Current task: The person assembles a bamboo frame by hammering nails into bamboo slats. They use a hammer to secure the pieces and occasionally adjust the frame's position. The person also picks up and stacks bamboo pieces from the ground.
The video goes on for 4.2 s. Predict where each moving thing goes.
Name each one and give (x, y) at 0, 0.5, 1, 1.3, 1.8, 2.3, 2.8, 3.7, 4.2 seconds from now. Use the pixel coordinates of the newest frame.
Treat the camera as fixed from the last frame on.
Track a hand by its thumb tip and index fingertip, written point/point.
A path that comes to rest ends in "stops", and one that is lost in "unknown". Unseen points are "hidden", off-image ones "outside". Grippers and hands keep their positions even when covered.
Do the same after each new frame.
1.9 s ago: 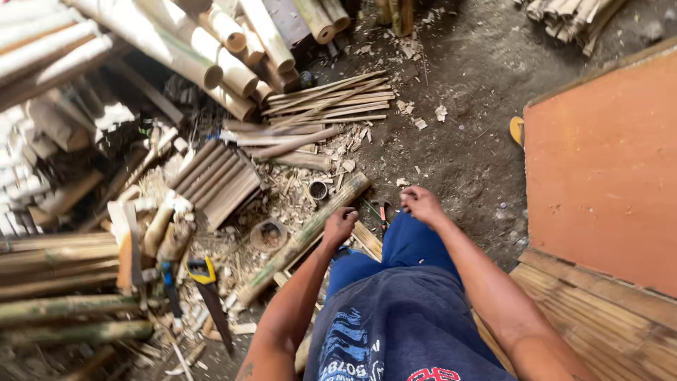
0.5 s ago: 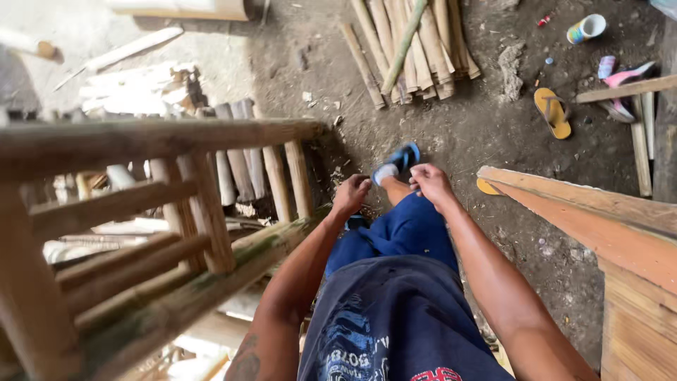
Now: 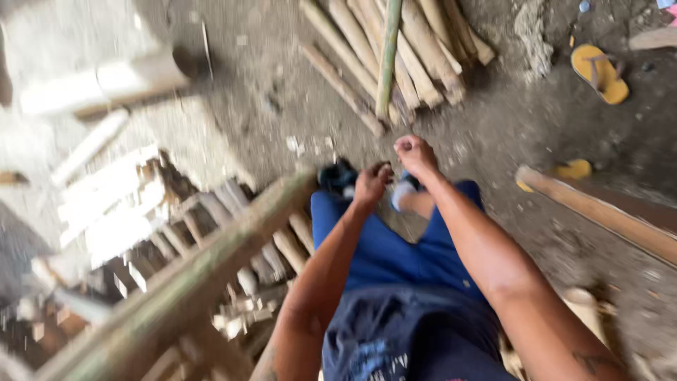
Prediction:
left hand: (387, 165)/(390, 163) (359, 92)/(342, 99) (364, 94)/(340, 91) (363, 91)/(344, 90) (370, 75)/(354, 69) (371, 67)/(351, 70) (376, 73)/(353, 74) (368, 67)/(353, 72) (369, 73)/(363, 76)
right hand: (398, 144)/(399, 144) (379, 91)/(399, 69) (450, 82)/(454, 59) (413, 88)/(427, 64) (420, 87)/(430, 66) (385, 99)/(410, 84) (392, 74)/(402, 61) (384, 71)/(409, 51) (386, 84)/(408, 80)

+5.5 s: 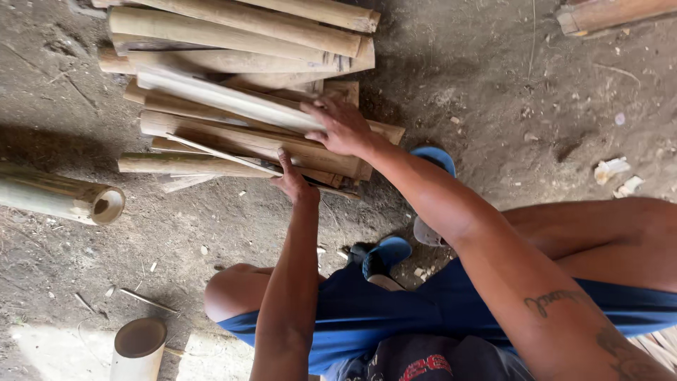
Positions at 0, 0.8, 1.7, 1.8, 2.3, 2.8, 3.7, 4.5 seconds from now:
bundle of split bamboo slats: (249, 132) (250, 133) (245, 145) (247, 148) (251, 168) (266, 168) (314, 166) (402, 286)
left hand: (281, 151)/(273, 172) (283, 147)/(272, 167) (249, 183)/(257, 167) (246, 188)/(253, 169) (237, 207)/(256, 175) (260, 200)/(282, 180) (294, 187)/(326, 165) (377, 274)/(396, 288)
right hand: (307, 137)/(305, 107) (306, 128)/(327, 82) (293, 173)/(302, 129) (290, 176)/(303, 131) (279, 205)/(294, 136) (285, 197)/(287, 146) (318, 195)/(314, 154) (424, 302)/(432, 273)

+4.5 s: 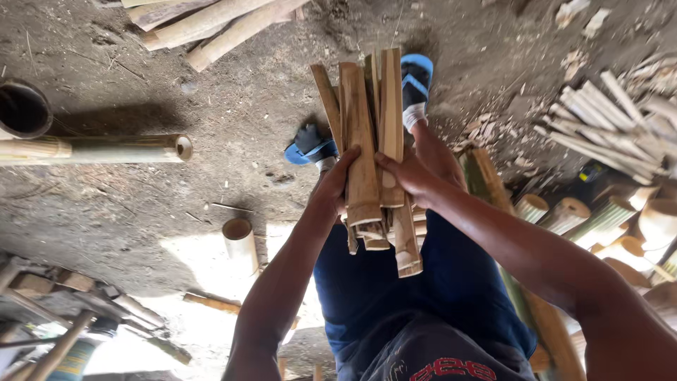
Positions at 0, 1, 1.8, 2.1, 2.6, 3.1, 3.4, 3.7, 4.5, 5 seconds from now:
bundle of split bamboo slats: (370, 153) (384, 159) (565, 359) outside outside outside outside outside outside outside
left hand: (353, 149)/(370, 157) (368, 149)/(371, 165) (489, 241)/(448, 204) (570, 245)/(515, 209) outside outside outside outside outside outside
right hand: (377, 157)/(390, 143) (382, 153)/(364, 169) (521, 275)/(470, 261) (615, 295)/(550, 283) outside outside outside outside outside outside

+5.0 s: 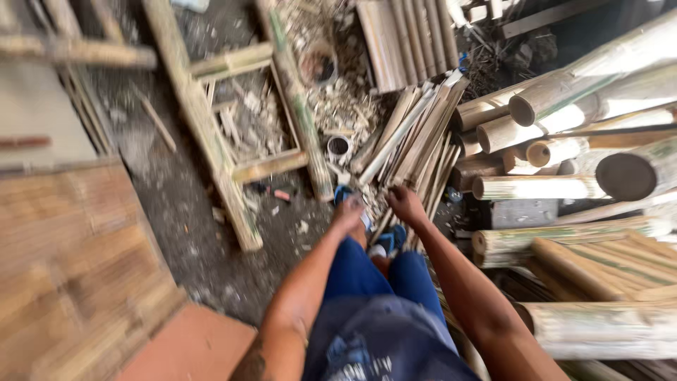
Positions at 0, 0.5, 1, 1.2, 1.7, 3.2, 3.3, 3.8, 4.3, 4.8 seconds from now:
clear plastic tub of nails: (317, 66) (317, 66) (317, 66) (317, 66) (317, 66) outside outside outside outside outside
left hand: (363, 203)/(358, 193) (300, 156)/(299, 146) (229, 27)/(228, 31) (242, 8)/(238, 18) (265, 76)/(264, 81) outside outside outside outside (280, 27)/(251, 24)
right hand: (387, 200)/(389, 192) (283, 148)/(286, 138) (220, 30)/(223, 33) (228, 18)/(229, 18) (267, 70)/(264, 72) outside outside outside (292, 3)/(280, 1) (272, 9)/(247, 11)

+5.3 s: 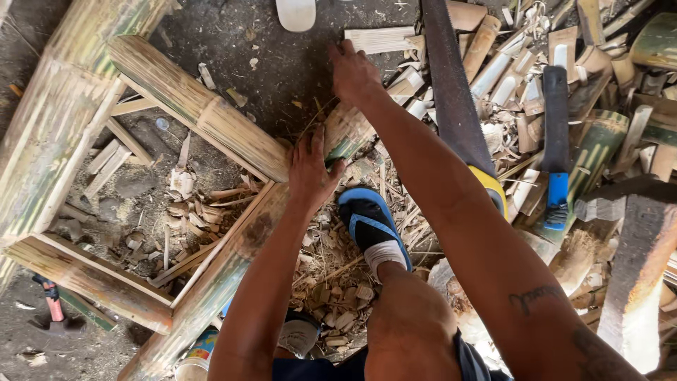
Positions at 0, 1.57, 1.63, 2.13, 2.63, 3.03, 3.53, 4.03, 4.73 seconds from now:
claw hammer with pink and black handle: (54, 307) (54, 307) (54, 307) (54, 307) (54, 307) (57, 325) (62, 350) (67, 377) (120, 360)
left hand: (343, 163)/(319, 124) (345, 163)/(320, 135) (351, 166)/(332, 136) (313, 190)/(309, 162) unknown
right hand: (344, 104)/(333, 49) (382, 135)/(389, 119) (388, 145)/(393, 130) (364, 185)/(356, 178) (120, 371)/(94, 357) (131, 363)/(129, 350) (143, 332)/(141, 326) outside (153, 360)/(150, 351)

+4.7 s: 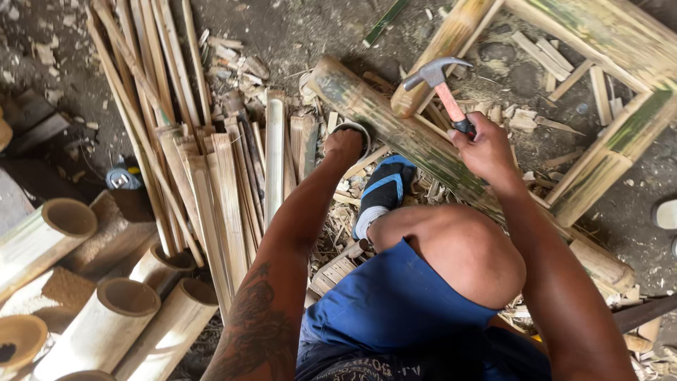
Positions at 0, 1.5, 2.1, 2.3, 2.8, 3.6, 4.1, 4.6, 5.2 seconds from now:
claw hammer with pink and black handle: (445, 95) (618, 180) outside (674, 332) (645, 314) outside (657, 332) (616, 320) (576, 336)
short curved bamboo piece: (601, 262) (601, 262) (601, 262) (611, 267) (605, 265) (600, 263) (601, 261) (608, 265) (619, 277)
left hand: (354, 147)/(353, 147) (478, 49)/(476, 21) (626, 263)/(633, 260) (622, 271)/(628, 266) (609, 267)/(613, 261) (572, 263)/(596, 249) (566, 260)/(587, 243) (573, 260)/(593, 244) (563, 300)/(575, 292)
right hand: (453, 131)/(463, 129) (617, 219)/(634, 200) (621, 336)/(630, 342) (622, 340)/(632, 339) (607, 326)/(611, 329) (633, 337)/(640, 336) (619, 328)/(627, 329) (575, 321)/(582, 327) outside

